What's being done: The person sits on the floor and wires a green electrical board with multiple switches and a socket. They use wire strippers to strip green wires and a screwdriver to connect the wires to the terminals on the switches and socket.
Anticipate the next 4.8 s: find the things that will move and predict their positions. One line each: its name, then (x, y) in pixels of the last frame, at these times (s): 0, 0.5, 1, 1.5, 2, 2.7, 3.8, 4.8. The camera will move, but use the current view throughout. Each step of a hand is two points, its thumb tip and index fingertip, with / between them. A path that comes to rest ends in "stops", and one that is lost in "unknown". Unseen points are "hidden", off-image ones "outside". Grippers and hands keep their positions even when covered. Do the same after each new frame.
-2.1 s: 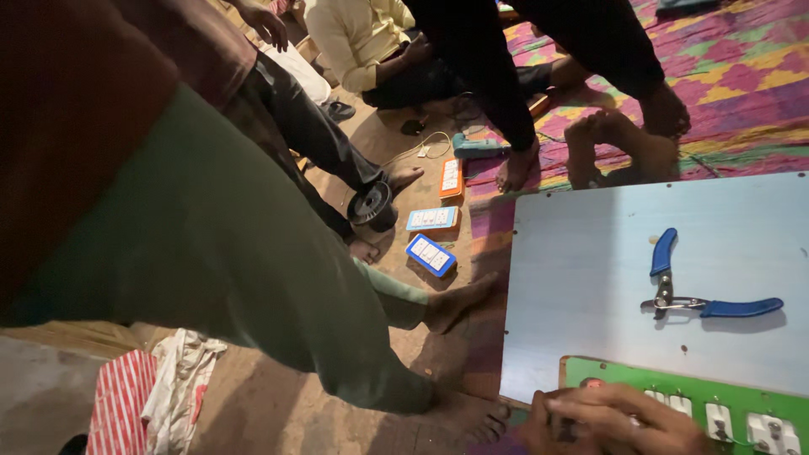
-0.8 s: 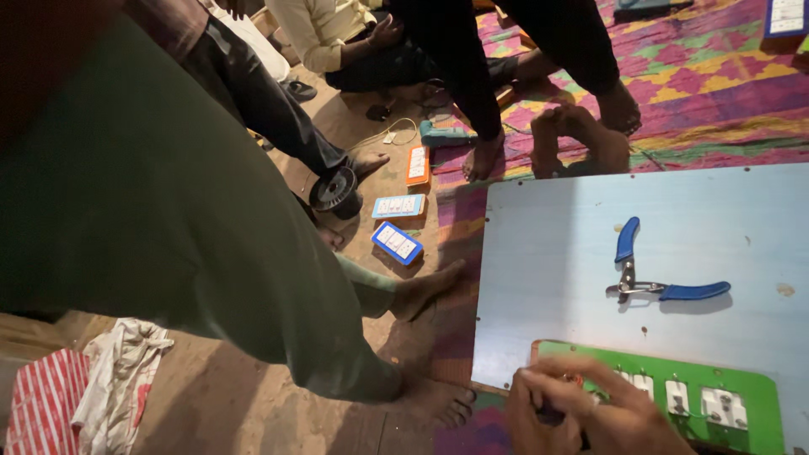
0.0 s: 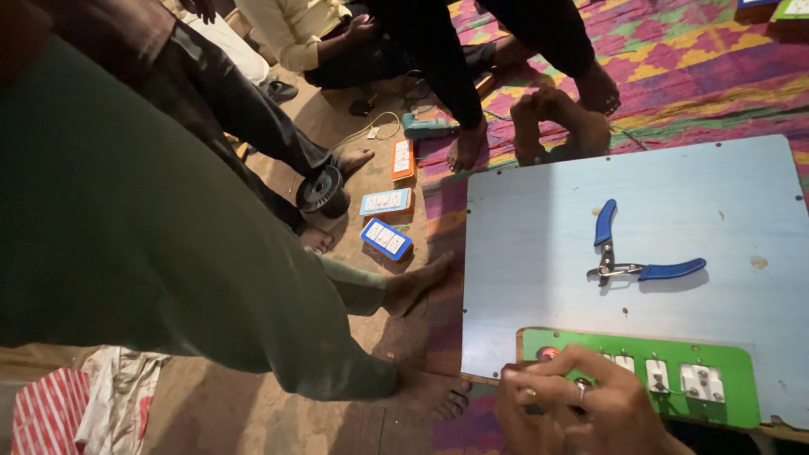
amber-handled screwdriver: hidden hidden hidden hidden hidden (781, 418) (744, 408) (744, 411)
green wire: hidden hidden hidden hidden hidden (702, 405) (686, 399) (685, 401)
left hand: (567, 376)/(541, 371) (569, 382)/(539, 379) (563, 375)/(528, 373) (551, 369)/(527, 365) (550, 381)/(535, 382) (727, 413)/(699, 385) (716, 396)/(694, 380) (715, 399)/(696, 383)
right hand: (518, 391)/(513, 387) (540, 406)/(517, 372) (546, 399)/(521, 360) (547, 411)/(511, 372) (549, 381)/(544, 359) outside (761, 420)/(766, 424) (755, 433)/(756, 432)

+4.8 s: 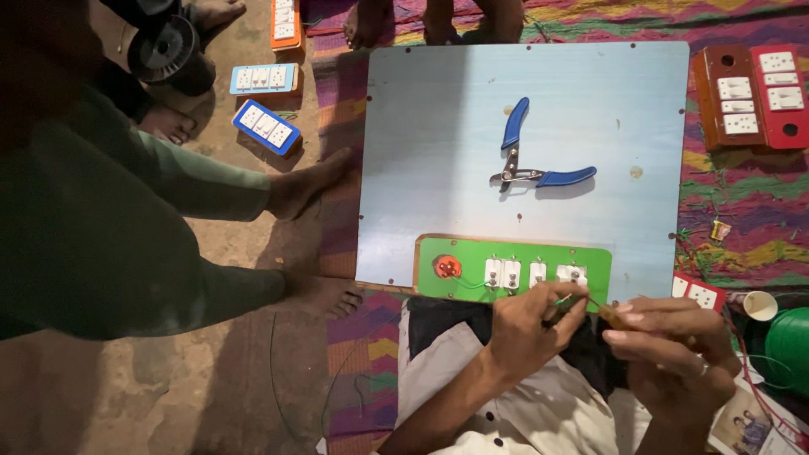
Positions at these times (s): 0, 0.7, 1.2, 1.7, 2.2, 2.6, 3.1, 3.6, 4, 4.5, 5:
amber-handled screwdriver: (613, 315) (612, 325) (616, 330) (616, 325) (643, 324) (637, 320) (629, 318) (646, 296) (632, 302) (659, 304) (642, 324)
left hand: (585, 300)/(575, 288) (550, 334)/(560, 309) (559, 331)/(564, 309) (561, 315)/(559, 293) (573, 306)/(585, 289) (565, 301)/(588, 286) (568, 304)/(590, 283) (590, 305)/(584, 289) (596, 284)/(584, 282) (596, 303)/(584, 288) (592, 314)/(580, 288)
right hand: (616, 332)/(620, 332) (621, 344)/(627, 336) (628, 362)/(639, 355) (627, 367)/(642, 353) (652, 340)/(662, 328) (656, 335)/(662, 315) (635, 330)/(646, 310) (659, 303)/(676, 289) (656, 290)/(650, 275) (668, 320)/(722, 291) (671, 344)/(681, 322)

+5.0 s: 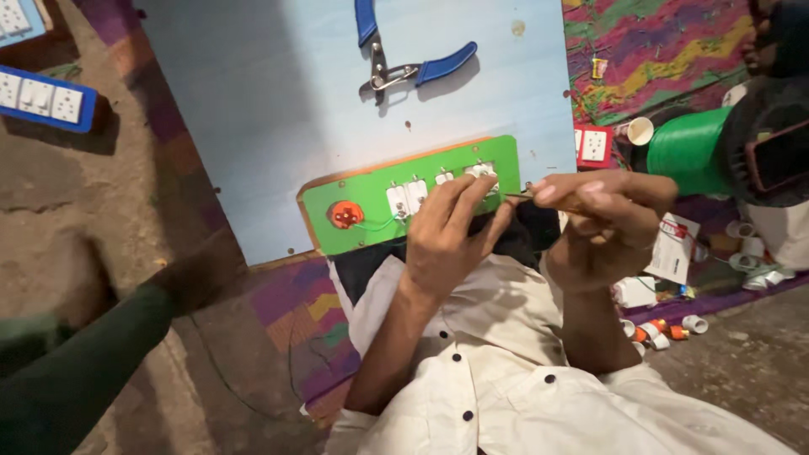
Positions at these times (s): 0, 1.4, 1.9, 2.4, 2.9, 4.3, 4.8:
blue-handled wire strippers: (394, 67) (394, 67) (394, 67) (387, 36) outside (378, 233) (412, 295)
amber-handled screwdriver: (559, 198) hidden hidden (329, 170) stops
left hand: (508, 201)/(490, 179) (495, 172)/(496, 160) (488, 131)/(480, 127) (478, 146)/(474, 144) (484, 155)/(482, 151) (324, 237)/(311, 230) (399, 301)/(374, 310)
right hand: (591, 213)/(597, 188) (517, 160)/(495, 136) (356, 40)/(346, 35) (412, 75)/outside outside (379, 253)/(384, 253) (412, 308)/(408, 289)

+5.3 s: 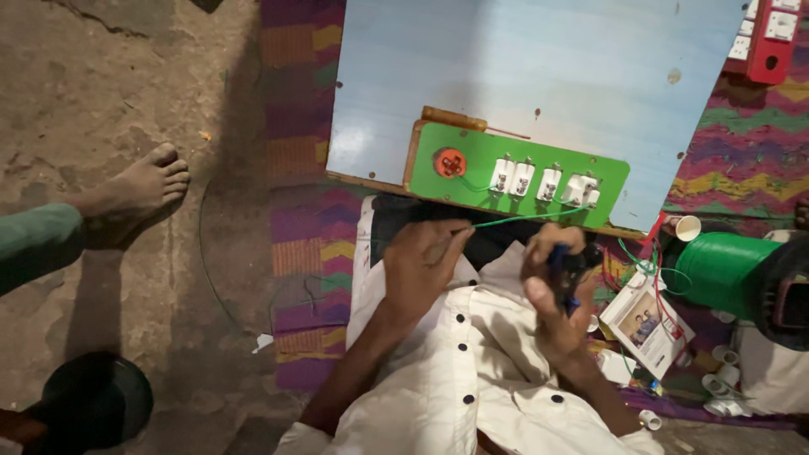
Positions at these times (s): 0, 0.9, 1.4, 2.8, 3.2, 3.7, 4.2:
blue-handled wire strippers: (571, 269) (569, 218) (566, 222) (583, 44) stops
amber-handled screwdriver: (470, 124) (470, 124) (470, 124) (529, 242) (484, 241) (496, 269) (494, 273)
green wire: (512, 220) (526, 200) (532, 205) (478, 217) (459, 212) (465, 218) (467, 226)
left hand: (469, 233)/(457, 229) (525, 196)/(502, 177) (552, 207)/(507, 202) (410, 183)/(410, 193) (417, 219)/(408, 195) (451, 220)/(458, 204) (453, 215)/(452, 206)
right hand: (524, 284)/(541, 253) (552, 222)/(578, 189) (558, 241)/(557, 222) (484, 240)/(504, 230) (474, 233)/(481, 212) (470, 239)/(479, 222) (469, 231)/(481, 221)

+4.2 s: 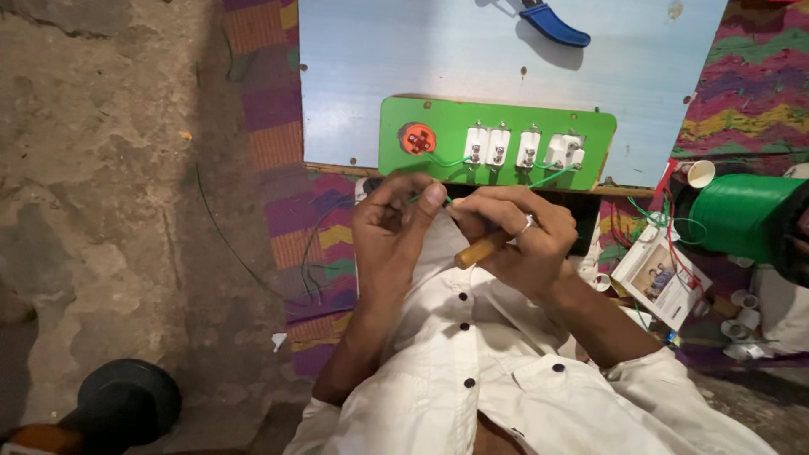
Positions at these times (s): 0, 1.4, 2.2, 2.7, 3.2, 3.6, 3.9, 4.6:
amber-handled screwdriver: (483, 249) (570, 272) (566, 240) (563, 141) (528, 208) (523, 206) (513, 104) (603, 127)
green wire: (453, 202) (541, 195) (529, 182) (514, 176) (481, 162) (491, 171) (474, 188) hidden
left hand: (437, 192)/(436, 183) (494, 229)/(509, 211) (496, 195)/(503, 191) (482, 187)/(494, 183) (466, 172)/(467, 168) (474, 179)/(476, 174) (454, 162)/(459, 151) (466, 142)/(471, 122)
right hand: (455, 207)/(465, 196) (568, 222)/(529, 225) (558, 225)/(533, 193) (532, 171)/(527, 164) (499, 194)/(491, 177) (505, 176)/(512, 158) (485, 127)/(500, 85) (566, 62)/(555, 17)

